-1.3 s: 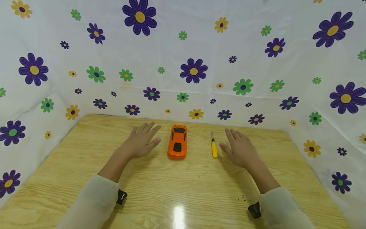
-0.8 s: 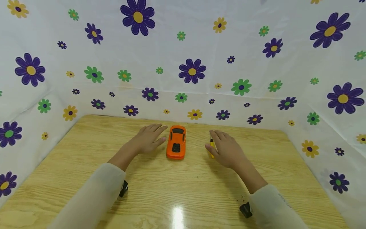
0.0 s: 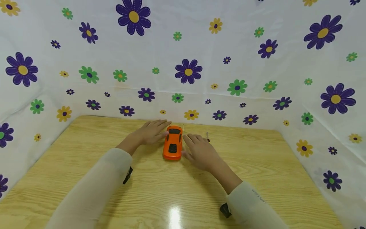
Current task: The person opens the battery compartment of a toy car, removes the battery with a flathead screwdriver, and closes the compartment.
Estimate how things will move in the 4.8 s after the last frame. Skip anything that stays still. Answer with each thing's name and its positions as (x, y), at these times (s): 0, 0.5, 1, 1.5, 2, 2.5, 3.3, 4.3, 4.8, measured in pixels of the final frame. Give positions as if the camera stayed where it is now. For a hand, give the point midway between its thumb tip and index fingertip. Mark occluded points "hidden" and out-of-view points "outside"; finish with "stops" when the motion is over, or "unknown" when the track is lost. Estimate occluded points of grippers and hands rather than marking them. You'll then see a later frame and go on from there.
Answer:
orange toy car: (173, 143) (173, 143) (172, 143) (174, 142) (176, 142) (176, 142) (171, 147) (169, 149) (169, 154)
left hand: (172, 127) (174, 128) (174, 131) (172, 132) (171, 133) (172, 138) (167, 145) (163, 148) (161, 154)
right hand: (183, 143) (174, 147) (172, 148) (180, 147) (186, 145) (180, 147) (181, 150) (182, 153) (182, 157)

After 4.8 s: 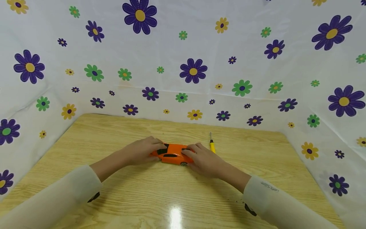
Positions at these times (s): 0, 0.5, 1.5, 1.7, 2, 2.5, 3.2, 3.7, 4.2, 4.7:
orange toy car: (173, 154) (173, 162) (172, 167) (172, 167) (171, 166) (169, 165) (170, 159) (170, 154) (171, 152) (171, 151)
left hand: (165, 153) (164, 162) (160, 168) (159, 168) (156, 169) (153, 167) (154, 160) (155, 152) (156, 146) (154, 145)
right hand: (185, 157) (187, 165) (190, 171) (190, 172) (190, 171) (190, 169) (190, 161) (190, 156) (191, 150) (191, 149)

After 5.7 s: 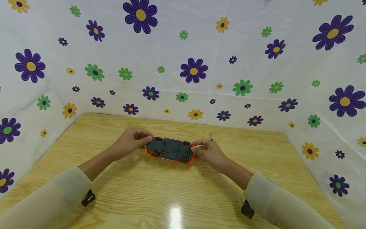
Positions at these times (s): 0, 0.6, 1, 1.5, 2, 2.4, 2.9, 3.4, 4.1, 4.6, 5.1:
orange toy car: (170, 150) (171, 152) (171, 152) (171, 152) (172, 151) (172, 152) (172, 152) (172, 152) (173, 154) stops
left hand: (154, 138) (156, 140) (157, 140) (156, 140) (156, 139) (158, 141) (159, 150) (158, 149) (163, 142) (167, 154) (168, 151)
right hand: (192, 146) (193, 147) (192, 147) (192, 147) (193, 147) (193, 142) (188, 147) (188, 151) (186, 159) (183, 161) (179, 167)

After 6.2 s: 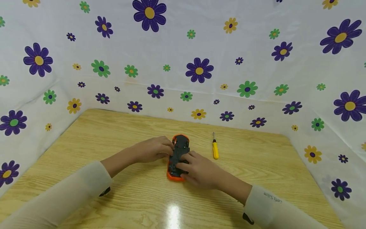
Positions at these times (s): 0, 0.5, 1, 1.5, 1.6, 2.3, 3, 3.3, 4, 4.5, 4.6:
right hand: (179, 170) (179, 176) (179, 176) (179, 176) (179, 176) (179, 176) (181, 169) (184, 157) (188, 150) (186, 153) (186, 154)

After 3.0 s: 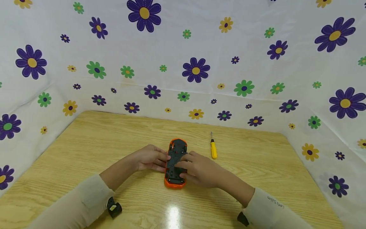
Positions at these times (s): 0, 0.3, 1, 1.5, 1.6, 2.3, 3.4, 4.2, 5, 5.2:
right hand: (179, 170) (182, 157) (186, 151) (184, 154) stops

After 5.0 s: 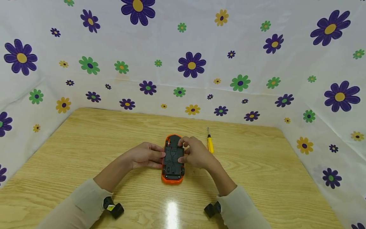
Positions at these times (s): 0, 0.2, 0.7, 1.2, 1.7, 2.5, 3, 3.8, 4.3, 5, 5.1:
black battery cover: (173, 158) (174, 158) (174, 154) (174, 154) (175, 152) (188, 140) (193, 135) (194, 138) stops
right hand: (180, 153) (180, 153) (180, 147) (180, 146) (183, 145) (194, 134) (198, 129) (199, 134) (200, 134) (209, 131) (210, 133)

